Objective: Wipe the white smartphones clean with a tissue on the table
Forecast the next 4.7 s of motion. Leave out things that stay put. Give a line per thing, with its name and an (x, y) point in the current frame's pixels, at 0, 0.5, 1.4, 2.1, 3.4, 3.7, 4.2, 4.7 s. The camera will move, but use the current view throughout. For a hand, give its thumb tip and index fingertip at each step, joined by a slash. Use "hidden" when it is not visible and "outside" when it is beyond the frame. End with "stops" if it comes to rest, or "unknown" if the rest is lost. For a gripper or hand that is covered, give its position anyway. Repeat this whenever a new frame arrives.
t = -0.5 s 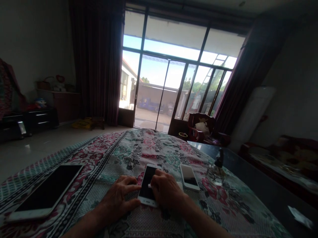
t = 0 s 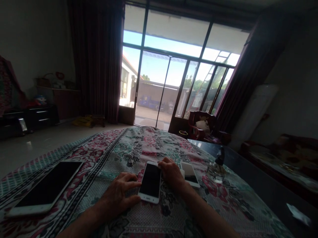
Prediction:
white tissue: (181, 173) (155, 181) (160, 172) (184, 174) (181, 176) (183, 184) (182, 191) (181, 195)
right hand: (162, 166)/(158, 169) (160, 180)/(157, 183) (163, 174)/(162, 176) (162, 167)/(162, 173) (161, 175)/(158, 178) (158, 182)/(155, 184) (157, 187)/(155, 190) (157, 189)/(155, 191)

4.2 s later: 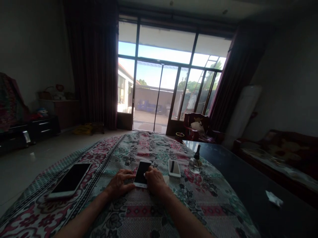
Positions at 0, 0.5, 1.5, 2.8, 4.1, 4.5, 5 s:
white tissue: (165, 179) (165, 182) (166, 183) (165, 180) (159, 171) (158, 173) (157, 176)
right hand: (147, 177)/(146, 180) (147, 179)/(146, 181) (146, 178)/(144, 184) (144, 176)/(143, 180) (141, 168)/(140, 172) (142, 159)/(141, 163) (137, 176)/(136, 177)

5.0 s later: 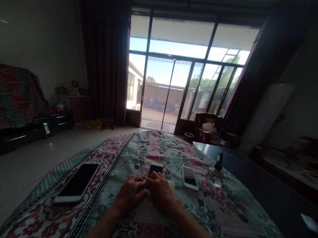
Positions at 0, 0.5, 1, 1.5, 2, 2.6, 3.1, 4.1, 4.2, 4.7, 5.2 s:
white smartphone: (155, 177) (155, 180) (155, 180) (153, 183) (158, 180) (152, 183) (155, 182) (157, 181) (157, 180) (153, 183) (158, 180)
white tissue: (171, 186) (171, 172) (172, 168) (182, 178) (164, 189) (172, 183) (183, 180) (175, 191) (177, 194) (169, 179) (172, 191)
left hand: (148, 193)/(148, 186) (148, 190)/(150, 187) (146, 188)/(149, 185) (144, 192)/(143, 184) (143, 194)/(143, 184) (144, 194)/(143, 182) stops
right hand: (148, 184)/(146, 185) (152, 166)/(151, 170) (156, 162)/(155, 166) (165, 169)/(163, 172) (146, 179)/(145, 180) (155, 171)/(153, 175) (166, 168)/(164, 172) (151, 192)/(147, 194) (154, 195)/(149, 197) (150, 174)/(146, 176) (149, 190)/(144, 193)

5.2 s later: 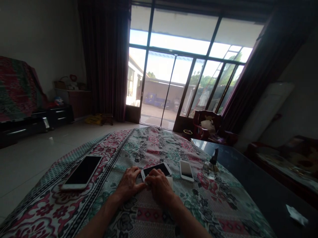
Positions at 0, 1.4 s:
white tissue: (169, 182) (162, 167)
left hand: (144, 183)/(144, 173) (142, 176)/(143, 174)
right hand: (149, 180)/(144, 183) (143, 165)/(142, 167)

